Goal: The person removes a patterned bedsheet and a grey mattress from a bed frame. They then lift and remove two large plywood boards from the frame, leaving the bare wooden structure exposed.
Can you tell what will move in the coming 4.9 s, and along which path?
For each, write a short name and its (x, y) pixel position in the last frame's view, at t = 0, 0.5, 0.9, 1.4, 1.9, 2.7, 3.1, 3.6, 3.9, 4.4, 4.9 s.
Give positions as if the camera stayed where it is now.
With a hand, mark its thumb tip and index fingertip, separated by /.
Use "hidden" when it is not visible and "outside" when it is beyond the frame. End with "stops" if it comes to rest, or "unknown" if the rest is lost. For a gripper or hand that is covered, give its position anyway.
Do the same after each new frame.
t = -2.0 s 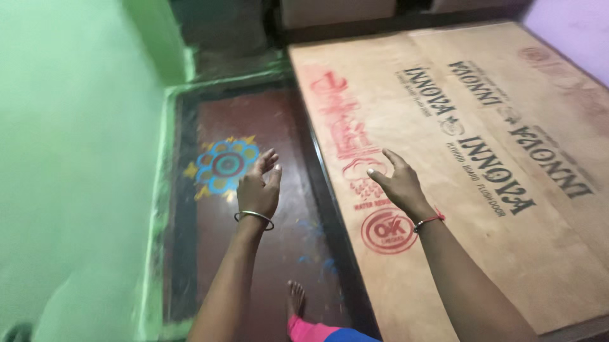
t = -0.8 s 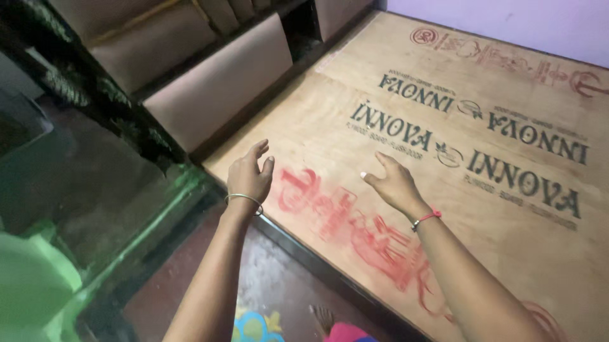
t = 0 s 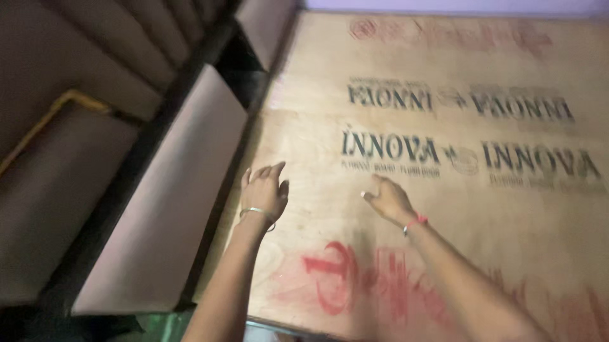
left hand: (286, 185)/(283, 165) (304, 176)/(306, 160) (307, 174)/(309, 159) (309, 169)/(314, 156) (310, 168)/(314, 156) (311, 171)/(316, 157) (312, 168)/(316, 156) (312, 176)/(317, 164) (316, 168)/(321, 156) (345, 185)/(348, 168) (438, 225)/(442, 207)
right hand: (366, 196)/(377, 177) (368, 182)/(369, 183) (366, 174)/(365, 173) (359, 160)/(368, 158) (354, 160)/(357, 156) (368, 162)/(371, 160) (358, 167)/(364, 162) (356, 169)/(360, 162) (363, 163)/(368, 153) (401, 186)/(407, 174) (571, 273)/(583, 257)

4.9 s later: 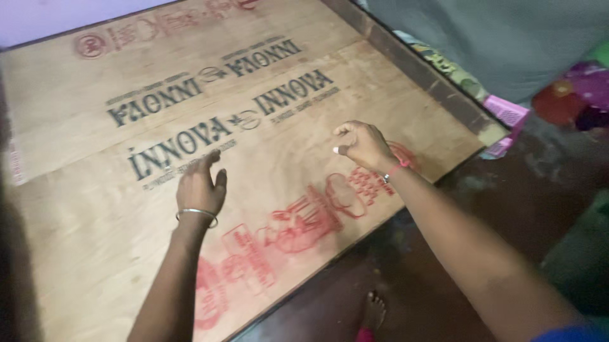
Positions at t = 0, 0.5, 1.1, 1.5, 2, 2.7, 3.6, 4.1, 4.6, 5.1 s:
left hand: (223, 171)/(217, 153) (338, 130)/(335, 113) (358, 128)/(351, 119) (360, 126)/(352, 121) (338, 124)/(332, 119) (357, 119)/(347, 108) (355, 81)/(351, 70) (346, 73)/(342, 61) outside outside
right hand: (337, 152)/(339, 135) (433, 155)/(434, 139) (439, 144)/(443, 127) (420, 125)/(420, 105) (437, 96)/(454, 74) (428, 116)/(440, 105) (405, 93)/(415, 70) (376, 84)/(379, 64) (354, 10)/outside outside

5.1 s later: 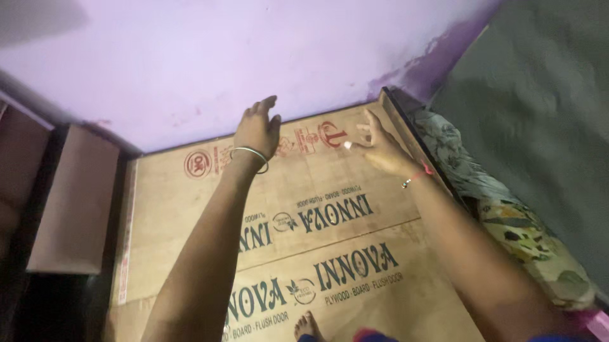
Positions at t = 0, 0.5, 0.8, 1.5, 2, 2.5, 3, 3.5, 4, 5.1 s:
left hand: (276, 117)/(272, 97) (327, 108)/(320, 78) (392, 100)/(393, 86) (444, 227)/(474, 222) (292, 304)/(306, 323) (204, 329)/outside outside outside outside outside
right hand: (347, 145)/(368, 108) (354, 133)/(383, 109) (402, 125)/(443, 118) (405, 248)/(444, 285) (242, 309)/outside (166, 310)/(160, 326) outside outside outside outside

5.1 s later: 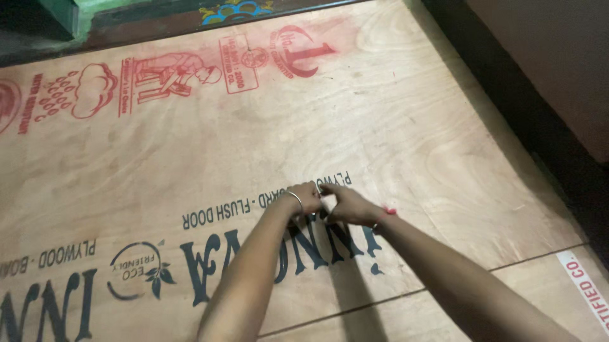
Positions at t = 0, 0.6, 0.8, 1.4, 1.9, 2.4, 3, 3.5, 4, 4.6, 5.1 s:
large plywood board with INNOVA print and red stamps: (160, 174) (160, 174) (160, 174) (160, 174) (164, 163) (182, 134) stops
left hand: (323, 205)/(313, 200) (321, 202)/(314, 191) (315, 203)/(317, 197) (317, 214)/(315, 209) (311, 212)/(311, 209) (325, 213)/(318, 194) (427, 290)/(443, 241) (441, 270)/(455, 263) (430, 263)/(448, 252) (212, 202)/(214, 178) (56, 253)/(52, 231)
right hand: (327, 218)/(320, 186) (319, 215)/(317, 191) (322, 209)/(322, 192) (325, 214)/(320, 190) (322, 211)/(320, 185) (342, 213)/(340, 172) (538, 201)/(543, 206) (553, 189)/(550, 201) (508, 205)/(529, 208) (256, 180)/(255, 149) (168, 213)/(147, 172)

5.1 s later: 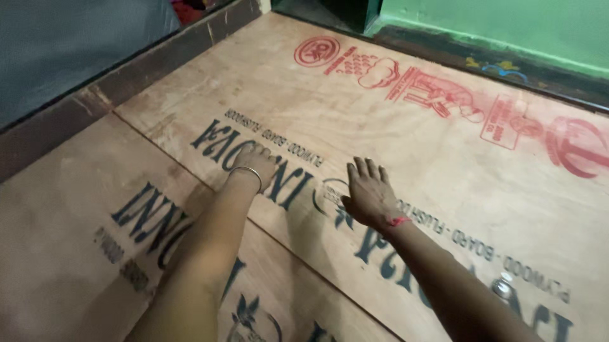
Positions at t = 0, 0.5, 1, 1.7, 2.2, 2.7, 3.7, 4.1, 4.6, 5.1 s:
large plywood board with INNOVA print and red stamps: (381, 147) (381, 147) (381, 147) (381, 147) (381, 147) (392, 158) (384, 168) (373, 160) (356, 152) (356, 152)
left hand: (265, 171)/(271, 157) (248, 166)/(256, 143) (245, 180)/(252, 164) (264, 169)/(266, 165) (270, 172)/(269, 171) (266, 178)/(262, 174) (268, 178)/(270, 177) (267, 181)/(266, 181) (242, 241)/(276, 209) (270, 209)/(279, 180)
right hand: (344, 197)/(353, 161) (317, 186)/(337, 153) (310, 202)/(322, 171) (309, 207)/(321, 176) (367, 202)/(398, 180) (347, 223)/(371, 193) (304, 282)/(298, 250) (313, 237)/(326, 198) (292, 266)/(298, 216) (284, 263)/(297, 218)

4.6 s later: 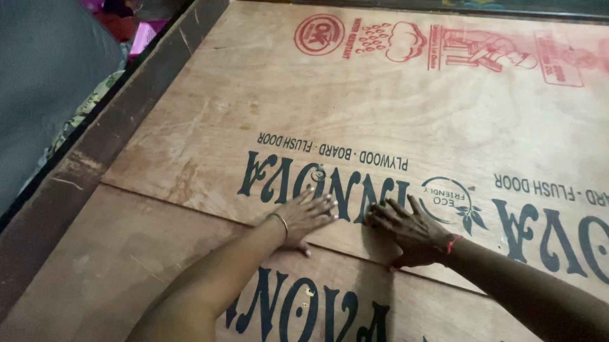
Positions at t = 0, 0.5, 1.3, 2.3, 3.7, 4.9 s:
large plywood board with INNOVA print and red stamps: (459, 126) (459, 126) (459, 126) (457, 121) (500, 146) (493, 149)
left hand: (314, 260)/(338, 213) (331, 215)/(328, 178) (320, 204)/(328, 187) (327, 184)/(310, 176) (322, 235)/(369, 231) (328, 262)/(340, 248)
right hand: (390, 275)/(370, 215) (380, 274)/(369, 217) (375, 281)/(363, 214) (376, 286)/(362, 223) (389, 261)/(370, 257) (390, 304)/(381, 283)

